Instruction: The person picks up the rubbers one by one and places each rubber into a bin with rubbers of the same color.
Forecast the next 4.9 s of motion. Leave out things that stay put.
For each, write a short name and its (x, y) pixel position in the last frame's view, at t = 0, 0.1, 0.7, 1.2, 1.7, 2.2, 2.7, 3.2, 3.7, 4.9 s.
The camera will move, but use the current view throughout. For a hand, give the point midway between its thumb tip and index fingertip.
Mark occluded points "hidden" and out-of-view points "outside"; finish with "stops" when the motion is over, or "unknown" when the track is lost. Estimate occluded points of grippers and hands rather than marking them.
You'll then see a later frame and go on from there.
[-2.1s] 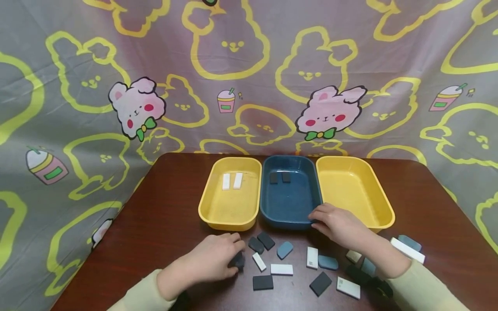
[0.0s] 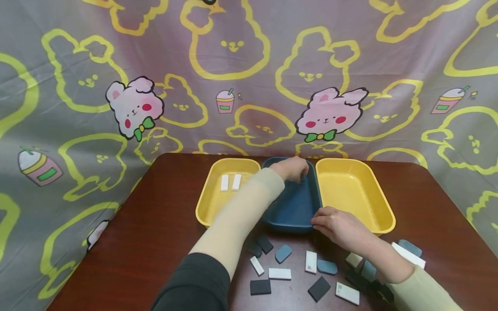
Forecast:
left hand: (303, 180) (303, 180) (300, 184) (300, 183) (300, 175) (284, 188) (254, 206) (250, 241) (256, 269) (252, 274)

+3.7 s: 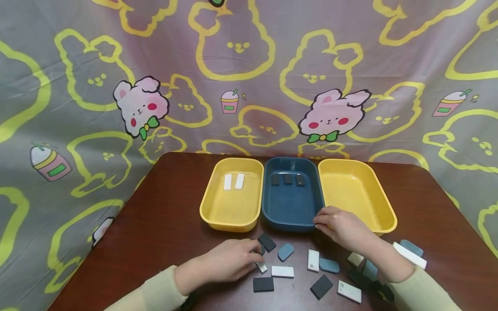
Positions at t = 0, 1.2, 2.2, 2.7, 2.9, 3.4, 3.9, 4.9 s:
small white rubber: (261, 265) (252, 266) (242, 263) (225, 238) (226, 215) (242, 179) (252, 177) (252, 180)
left hand: (260, 266) (255, 272) (244, 268) (228, 242) (227, 222) (244, 182) (252, 177) (253, 179)
right hand: (316, 228) (316, 229) (315, 229) (299, 222) (283, 219) (259, 229) stops

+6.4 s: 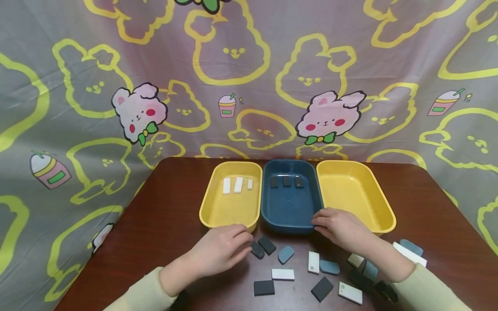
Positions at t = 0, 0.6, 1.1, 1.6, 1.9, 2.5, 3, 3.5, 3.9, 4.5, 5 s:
black rubber with rounded corners: (257, 250) (258, 252) (258, 252) (258, 253) hidden hidden hidden hidden (251, 249) (263, 198) (274, 187)
left hand: (252, 247) (260, 258) (262, 259) (267, 257) (267, 258) (261, 258) (257, 257) (252, 256) (256, 251) (268, 203) (276, 192)

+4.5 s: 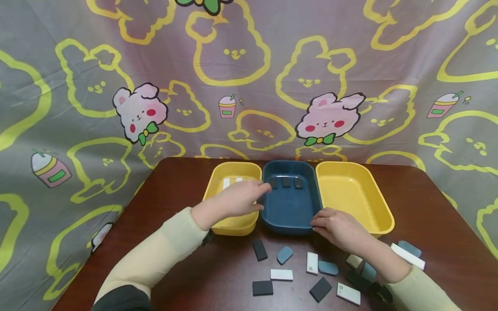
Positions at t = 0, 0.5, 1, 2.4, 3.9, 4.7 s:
black rubber with rounded corners: (262, 198) (273, 187) (276, 198) stops
left hand: (267, 203) (276, 192) (279, 200) (279, 195) (262, 250) (263, 257)

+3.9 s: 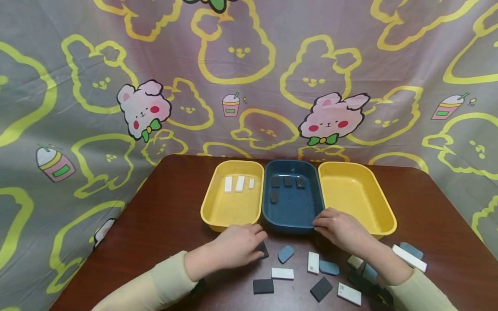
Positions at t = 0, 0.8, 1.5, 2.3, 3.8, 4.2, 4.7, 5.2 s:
black rectangular rubber: (263, 251) (264, 252) (266, 251) (270, 247) (290, 192) (290, 199) hidden hidden
left hand: (264, 249) (264, 256) (265, 255) (272, 250) (293, 195) (293, 200) stops

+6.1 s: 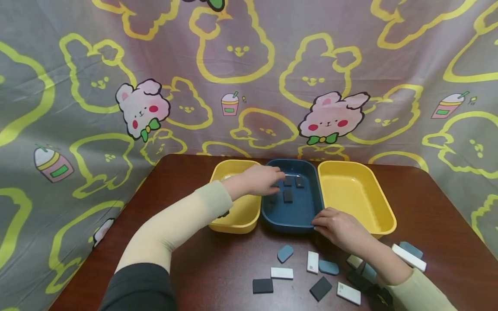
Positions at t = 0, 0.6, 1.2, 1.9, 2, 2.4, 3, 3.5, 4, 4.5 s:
wide black rectangular rubber: (263, 285) (263, 285) (263, 285) (263, 284) (262, 282) (254, 266) (251, 264) (254, 262) (266, 226) (291, 183)
left hand: (281, 187) (271, 210) (263, 270) (264, 285) (263, 284) (256, 270) (257, 269) (257, 266) (271, 229) (294, 189)

